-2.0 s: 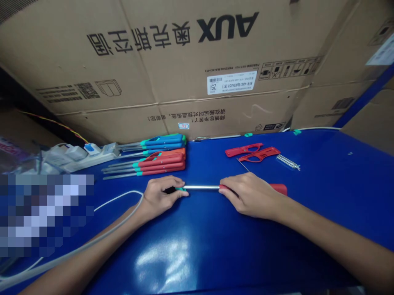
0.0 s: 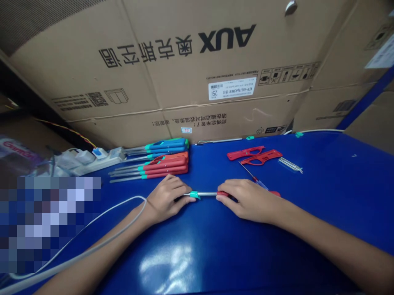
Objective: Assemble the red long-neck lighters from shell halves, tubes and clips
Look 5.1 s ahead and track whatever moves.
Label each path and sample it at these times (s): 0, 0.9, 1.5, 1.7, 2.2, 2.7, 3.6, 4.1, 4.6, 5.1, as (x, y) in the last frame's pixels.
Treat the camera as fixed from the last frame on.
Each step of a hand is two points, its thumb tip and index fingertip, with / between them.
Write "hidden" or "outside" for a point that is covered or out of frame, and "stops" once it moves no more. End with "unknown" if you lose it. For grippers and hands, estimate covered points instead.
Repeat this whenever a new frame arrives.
red long-neck lighter: (222, 194) (210, 190) (210, 199) (200, 190) (199, 185) (198, 189) (198, 197) (196, 197) (196, 197) (201, 190)
teal plastic collar: (194, 195) (190, 191) (198, 200) (186, 189) (185, 185) (189, 190) (190, 198) (190, 198) (190, 200) (193, 192)
left hand: (195, 198)/(195, 195) (189, 194)/(191, 190) (197, 201)/(196, 197) (186, 189)/(184, 188) (185, 188)/(184, 184) (188, 192)/(190, 187) (191, 200)/(192, 203) (188, 197)/(194, 195) (190, 199)/(195, 197) (194, 197)/(193, 189)
right hand: (219, 195)/(219, 198) (221, 204)/(230, 197) (215, 210)/(219, 203) (222, 211)/(215, 187) (225, 195)/(217, 183) (223, 201)/(213, 185) (223, 208)/(212, 195) (219, 214)/(212, 200) (218, 214)/(209, 198) (225, 200)/(219, 188)

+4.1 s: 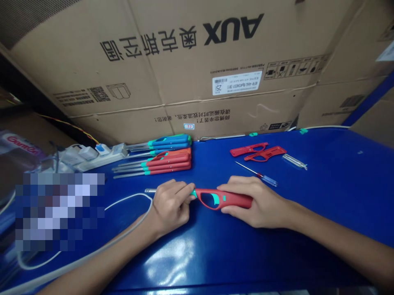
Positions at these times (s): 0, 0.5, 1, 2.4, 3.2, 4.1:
red long-neck lighter: (201, 193) (200, 192) (205, 186) (199, 186) (192, 179) (189, 175)
teal plastic collar: (194, 193) (194, 195) (197, 187) (189, 187) (178, 180) (176, 176)
left hand: (192, 192)/(198, 190) (194, 194)/(198, 192) (198, 193)/(196, 184) (195, 191)/(196, 181) (185, 181)/(187, 176) (182, 179)/(184, 173)
right hand: (224, 209)/(216, 195) (222, 209)/(213, 193) (229, 196)/(223, 183) (226, 197)/(214, 186) (230, 186)/(227, 182) (235, 178)/(228, 170)

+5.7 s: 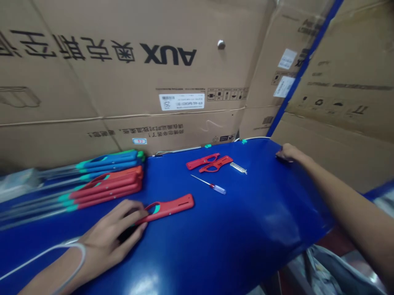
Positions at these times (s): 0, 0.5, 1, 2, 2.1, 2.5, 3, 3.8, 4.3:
red long-neck lighter: (143, 217) (143, 221) (140, 228) (146, 227) (147, 226) (148, 226) (146, 228) (144, 230) (143, 231)
left hand: (144, 224)/(152, 217) (141, 227)/(148, 224) (139, 233)/(145, 229) (148, 234)/(157, 223) (148, 235)/(157, 223) (147, 235)/(158, 223) (151, 235)/(161, 217) (153, 233)/(158, 224) (151, 234)/(158, 225)
right hand: (273, 151)/(275, 149) (268, 156)/(286, 161) (254, 145)/(265, 152) (187, 202)/(181, 210) (187, 203)/(180, 211) (186, 207)/(180, 215) (188, 213)/(177, 224) (182, 213)/(177, 218) (181, 214)/(180, 217)

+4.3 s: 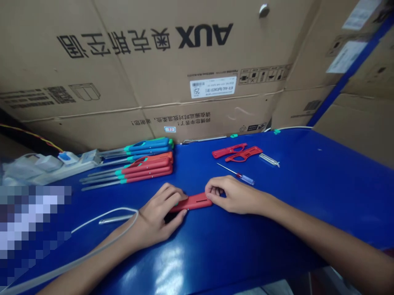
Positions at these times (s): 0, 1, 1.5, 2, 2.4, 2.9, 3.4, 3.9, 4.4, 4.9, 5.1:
small clear-handled screwdriver: (238, 175) (238, 175) (238, 175) (238, 175) (238, 175) (238, 175) (238, 175) (238, 175) (235, 174) (226, 172) (218, 176)
left hand: (184, 209)/(189, 203) (185, 211)/(192, 204) (187, 212)/(196, 204) (188, 214)/(196, 206) (188, 214)/(196, 206) (188, 215)/(196, 208) (189, 214)/(196, 206) (189, 214)/(196, 206) (187, 215)/(194, 207) stops
right hand: (210, 196)/(209, 200) (212, 197)/(213, 201) (209, 195)/(213, 199) (213, 189)/(219, 196) (215, 196)/(217, 203) (212, 196)/(216, 201) (215, 197)/(218, 203) (215, 196)/(217, 201) (231, 176)/(234, 177) (230, 171)/(233, 165) (225, 170)/(226, 167)

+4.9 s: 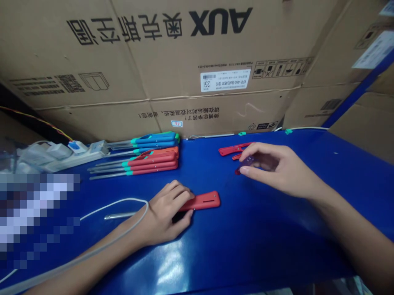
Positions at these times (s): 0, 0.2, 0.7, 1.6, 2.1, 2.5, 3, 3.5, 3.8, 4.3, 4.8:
small clear-handled screwdriver: (239, 170) (230, 174) (229, 175) (215, 180) (215, 181) (216, 182) (214, 178) (215, 183) (222, 175) (216, 174) (217, 181)
right hand: (239, 169)/(242, 164) (234, 168)/(236, 165) (230, 169)/(231, 165) (214, 189)/(215, 191) (210, 190)/(217, 190) (206, 194)/(216, 191) (215, 189)/(212, 193) (210, 194)/(217, 193) (213, 189)/(210, 188) (213, 189)/(214, 193) (209, 195)/(216, 195)

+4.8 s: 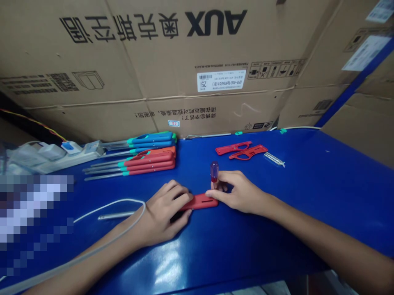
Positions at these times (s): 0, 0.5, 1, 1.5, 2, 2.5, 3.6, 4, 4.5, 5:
small clear-handled screwdriver: (214, 179) (219, 178) (214, 178) (212, 177) (219, 179) (225, 179) (215, 178) (219, 179) (219, 180) (226, 181)
right hand: (207, 193)/(214, 193) (206, 192)/(214, 192) (214, 189)/(211, 196) (210, 192)/(215, 197) (211, 190)/(219, 196) (210, 188)/(224, 196) (209, 191)/(215, 196) (209, 189)/(218, 197) (208, 189)/(225, 200) (206, 189)/(224, 198)

